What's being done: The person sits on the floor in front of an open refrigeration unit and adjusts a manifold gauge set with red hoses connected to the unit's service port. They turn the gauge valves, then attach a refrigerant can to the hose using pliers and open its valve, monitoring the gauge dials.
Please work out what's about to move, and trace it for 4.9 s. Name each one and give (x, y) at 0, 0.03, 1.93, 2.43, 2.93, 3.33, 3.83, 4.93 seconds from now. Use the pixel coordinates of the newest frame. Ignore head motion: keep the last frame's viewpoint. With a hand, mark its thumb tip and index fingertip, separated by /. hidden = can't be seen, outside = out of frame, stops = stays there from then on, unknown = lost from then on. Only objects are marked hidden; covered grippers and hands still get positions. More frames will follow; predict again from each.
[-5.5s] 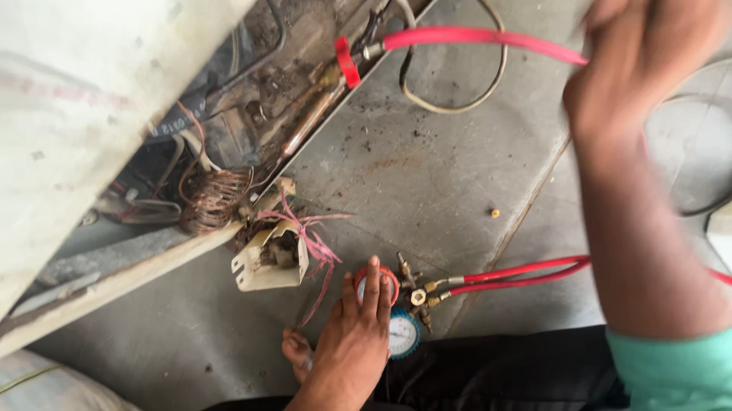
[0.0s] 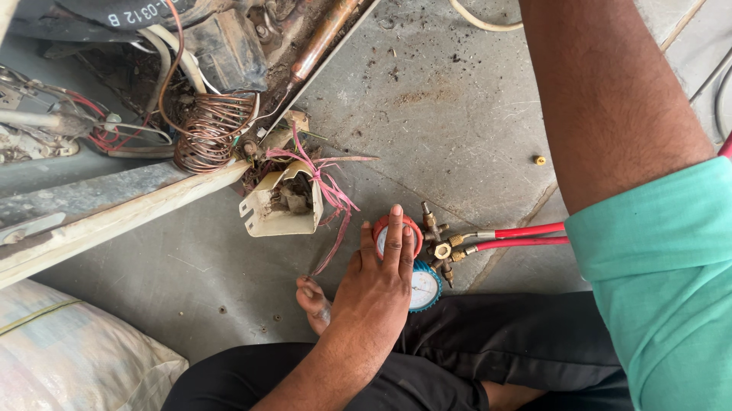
left hand: (392, 284)/(402, 228) (393, 283)/(402, 227) (395, 281)/(401, 226) (395, 281)/(401, 225) (394, 286)/(397, 226) (404, 280)/(405, 230) (390, 297)/(399, 254) (407, 305)/(405, 250)

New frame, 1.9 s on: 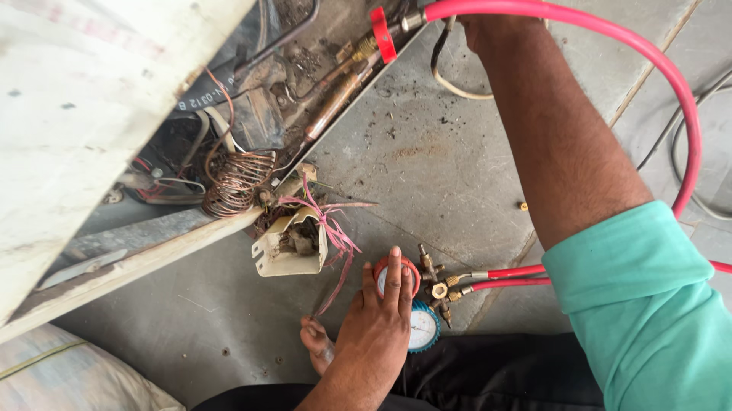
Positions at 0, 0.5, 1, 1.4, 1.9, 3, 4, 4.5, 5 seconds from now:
left hand: (395, 321)/(399, 267) (395, 320)/(400, 266) (394, 325)/(396, 267) (403, 319)/(403, 270) (390, 335)/(398, 293) (407, 343)/(404, 288) (425, 363)/(413, 300) (420, 365)/(408, 293) (414, 361)/(404, 296)

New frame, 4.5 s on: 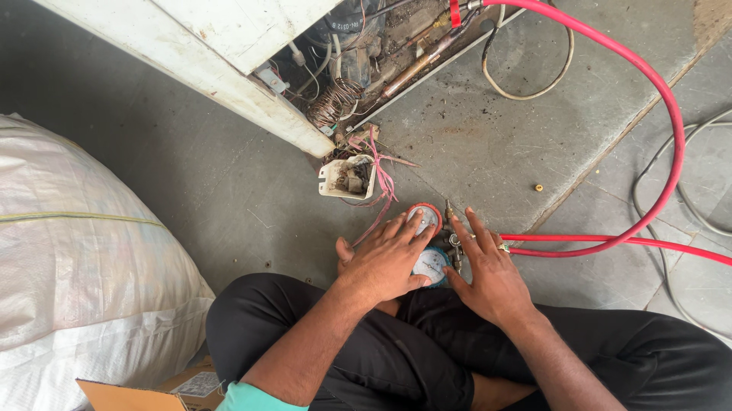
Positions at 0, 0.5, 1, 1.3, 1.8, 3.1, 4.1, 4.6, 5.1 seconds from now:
red charging hose: (698, 251) (698, 251) (698, 251) (698, 251) (698, 251) (698, 251) (698, 251) (698, 251) outside
left hand: (428, 285)/(431, 223) (424, 285)/(426, 231) (422, 285)/(427, 231) (424, 282)/(427, 228) (423, 282)/(424, 230) (420, 283)/(425, 229) (426, 289)/(443, 236) (426, 292)/(441, 241) (448, 345)/(468, 284)
right hand: (446, 272)/(454, 213) (446, 276)/(448, 221) (446, 274)/(447, 226) (446, 273)/(446, 228) (446, 274)/(446, 228) (471, 268)/(466, 247) outside outside outside

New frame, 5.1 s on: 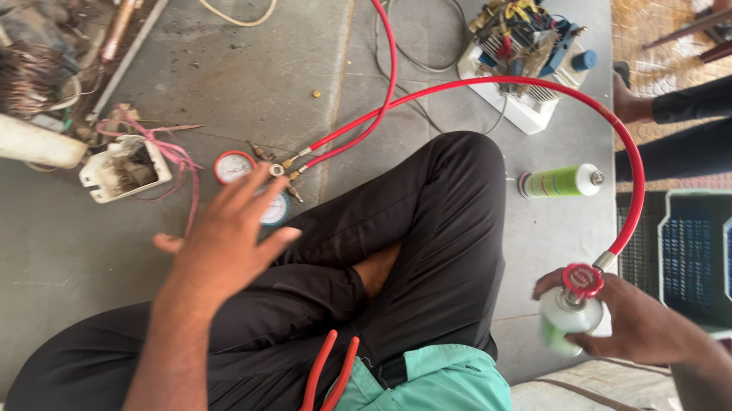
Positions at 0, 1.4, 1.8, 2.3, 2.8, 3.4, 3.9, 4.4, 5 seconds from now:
green and white refrigerant can with red tap valve: (572, 317) (314, 261) (309, 265) (305, 260) (304, 257) (300, 256) (303, 254) (310, 248) (305, 247)
red charging hose: (509, 80) (458, 116) (455, 117) (457, 116) (459, 116) (457, 116) (465, 123) stops
left hand: (303, 240)/(289, 182) (377, 278)/(357, 242) (384, 274)/(376, 251) (382, 264)/(373, 244) (379, 254)/(369, 237) (377, 251)/(368, 236) (374, 250)/(363, 236) stops
right hand: (569, 345)/(547, 287) (415, 246)/(383, 222) (403, 254)/(368, 247) (393, 243)/(379, 226) (372, 244)/(372, 220) (381, 221)/(393, 201) (373, 227)/(384, 202) (375, 228)/(392, 206) (366, 227)/(378, 200)

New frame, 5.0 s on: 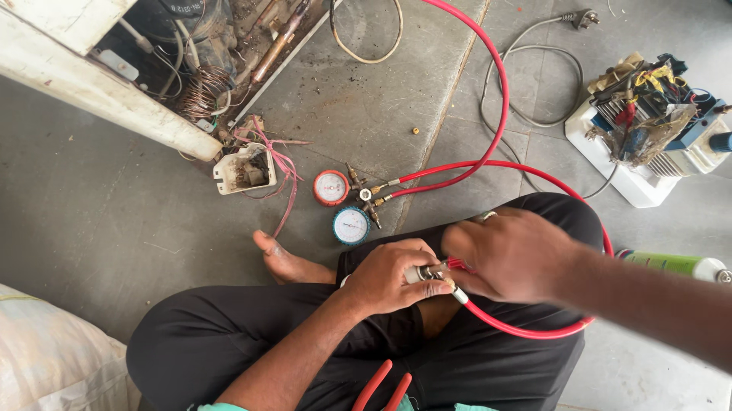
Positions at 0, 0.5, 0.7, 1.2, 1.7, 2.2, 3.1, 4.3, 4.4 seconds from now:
left hand: (451, 295)/(438, 274) (453, 304)/(441, 281) (455, 310)/(444, 289) (453, 310)/(442, 286) (454, 302)/(441, 280) (454, 305)/(443, 280) (453, 301)/(440, 278) stops
right hand: (448, 274)/(466, 251) (459, 289)/(457, 269) (446, 281)/(456, 276) (444, 279)/(459, 271) (446, 284)/(455, 256) (463, 290)/(448, 272) (448, 286)/(439, 263) (454, 288)/(443, 268) (446, 267)/(441, 253)

